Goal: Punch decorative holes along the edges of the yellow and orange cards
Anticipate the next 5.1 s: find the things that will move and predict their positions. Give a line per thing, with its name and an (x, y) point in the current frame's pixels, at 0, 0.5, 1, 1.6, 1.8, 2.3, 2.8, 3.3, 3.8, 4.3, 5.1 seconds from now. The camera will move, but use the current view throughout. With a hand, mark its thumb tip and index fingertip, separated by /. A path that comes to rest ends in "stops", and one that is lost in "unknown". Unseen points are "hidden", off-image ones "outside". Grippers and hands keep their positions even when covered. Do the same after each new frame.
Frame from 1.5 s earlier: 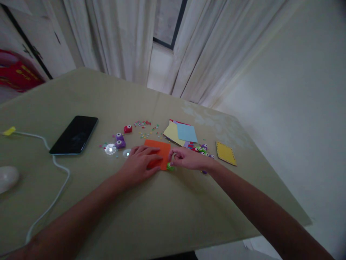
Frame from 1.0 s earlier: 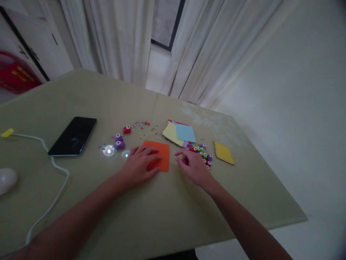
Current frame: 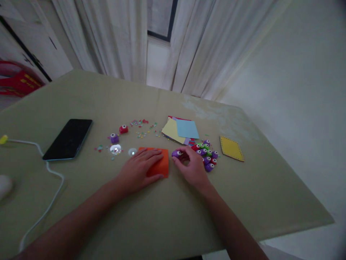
purple craft punch: (177, 154) (174, 162) (171, 161) (171, 160) (171, 161) (170, 164) (168, 164) (168, 165) (168, 164) (167, 164) (177, 160)
left hand: (162, 175)/(164, 156) (159, 168)/(161, 155) (159, 167)/(161, 155) (160, 167)/(161, 156) (159, 167)/(161, 156) (159, 165)/(160, 153) stops
right hand: (173, 157)/(174, 151) (173, 166)/(173, 159) (170, 165)/(170, 158) (169, 164)/(171, 158) (169, 165)/(170, 158) (170, 167)/(168, 161) (171, 167)/(167, 161) (171, 168)/(167, 162) (172, 166)/(171, 162) (166, 147)/(175, 165) (179, 157)/(178, 158)

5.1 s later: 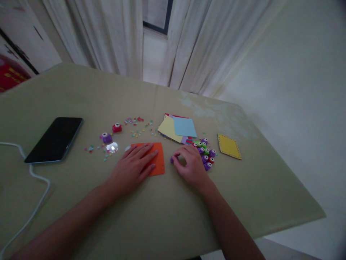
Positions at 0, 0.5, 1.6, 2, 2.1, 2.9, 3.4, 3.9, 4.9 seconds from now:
purple craft punch: (174, 160) (187, 151) stops
purple craft punch: (106, 138) (106, 138) (171, 162) (169, 161) (168, 162) (165, 164) stops
left hand: (153, 164)/(157, 152) (156, 175)/(157, 160) (155, 172)/(157, 153) (154, 173)/(156, 153) (154, 173)/(157, 153) stops
right hand: (175, 156)/(175, 158) (138, 148)/(137, 143) (171, 166)/(170, 159) (169, 166)/(168, 160) (168, 167)/(167, 161) (167, 168)/(165, 162) (167, 168)/(163, 163) (167, 168)/(163, 163) (179, 151)/(182, 169)

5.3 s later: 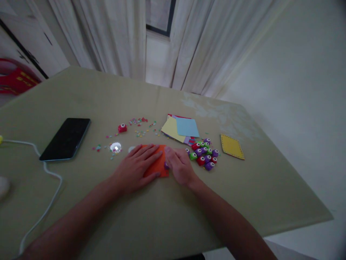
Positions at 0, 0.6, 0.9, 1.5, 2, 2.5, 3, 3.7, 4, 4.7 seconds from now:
purple craft punch: (167, 165) (182, 157) (184, 155) (187, 152) stops
red craft punch: (122, 128) (122, 128) (122, 128) (135, 132) (174, 157) (170, 157) (169, 157) (168, 159) stops
right hand: (168, 147)/(174, 164) (183, 155)/(182, 156) (175, 149)/(172, 148) (135, 133)/(131, 131) (172, 160)/(169, 157) (168, 161)/(169, 156) (169, 163)/(169, 158) (169, 164)/(167, 159) stops

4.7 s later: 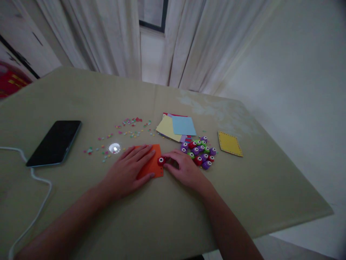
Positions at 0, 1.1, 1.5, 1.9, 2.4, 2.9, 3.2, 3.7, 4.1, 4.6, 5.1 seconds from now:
orange card: (146, 161) (146, 161) (146, 161) (145, 162) (150, 171) (148, 166) (154, 177) (159, 201) stops
red craft punch: (162, 161) (161, 162) (161, 162) (176, 156) (178, 151) (178, 153) (178, 153) (178, 153) hidden hidden hidden
bunch of colorful craft punches: (200, 152) (200, 152) (200, 152) (200, 152) (200, 152) (197, 150) (197, 152) (197, 157) (196, 170) (195, 170) (200, 175)
right hand: (165, 164)/(160, 158) (160, 137)/(169, 157) (162, 149)/(167, 162) (171, 155)/(170, 155) (174, 152)/(175, 149) (189, 156)/(193, 138) (201, 142)/(200, 134) (204, 142)/(198, 141) (199, 150)/(194, 148) (201, 145)/(189, 141) (191, 193)/(197, 151)

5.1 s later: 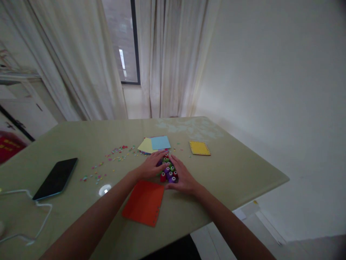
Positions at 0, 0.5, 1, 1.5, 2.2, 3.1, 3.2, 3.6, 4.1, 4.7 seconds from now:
bunch of colorful craft punches: (169, 170) (168, 169) (165, 170) (166, 169) (167, 170) (148, 165) (145, 164) (128, 166) (121, 162) (120, 162)
left hand: (168, 169)/(168, 154) (164, 161)/(168, 154) (163, 164)/(164, 155) (167, 176)/(168, 155) (168, 173)/(166, 157) (149, 166)/(147, 154) (146, 165)/(144, 154) (128, 166)/(127, 154) (120, 162)/(120, 152) (119, 160)/(117, 156)
right hand: (167, 187)/(169, 157) (162, 187)/(166, 155) (162, 187)/(163, 156) (162, 188)/(165, 155) (162, 184)/(163, 156) (144, 177)/(143, 152) (141, 177)/(140, 152) (123, 179)/(123, 153) (115, 173)/(115, 150) (119, 165)/(123, 159)

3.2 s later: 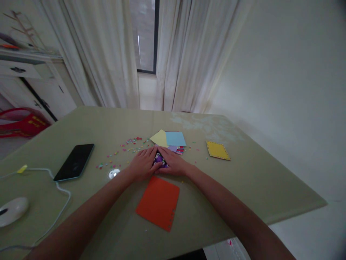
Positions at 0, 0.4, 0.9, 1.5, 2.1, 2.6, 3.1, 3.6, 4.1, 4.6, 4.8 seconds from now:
orange card: (159, 202) (159, 202) (159, 202) (159, 202) (159, 202) (159, 202) (159, 202) (159, 202) (159, 202) (159, 190) (159, 190)
bunch of colorful craft punches: (158, 160) (141, 158) (134, 153) (133, 152) (131, 152) (132, 151) (134, 152) (133, 153) stops
left hand: (160, 162)/(158, 149) (143, 160)/(141, 147) (134, 154)/(134, 144) (134, 153)/(132, 148) (130, 151)/(126, 144) (130, 151)/(126, 141) (137, 161)/(132, 142) (137, 161)/(132, 142) (145, 164)/(149, 161) (165, 192)/(169, 178) (164, 203)/(168, 177)
right hand: (155, 173)/(155, 147) (137, 172)/(138, 145) (129, 165)/(130, 141) (133, 157)/(137, 151) (130, 165)/(133, 140) (141, 140)/(137, 136) (138, 143)/(136, 137) (130, 158)/(131, 141) (141, 135)/(140, 128) (145, 154)/(145, 151) (140, 154)/(138, 150)

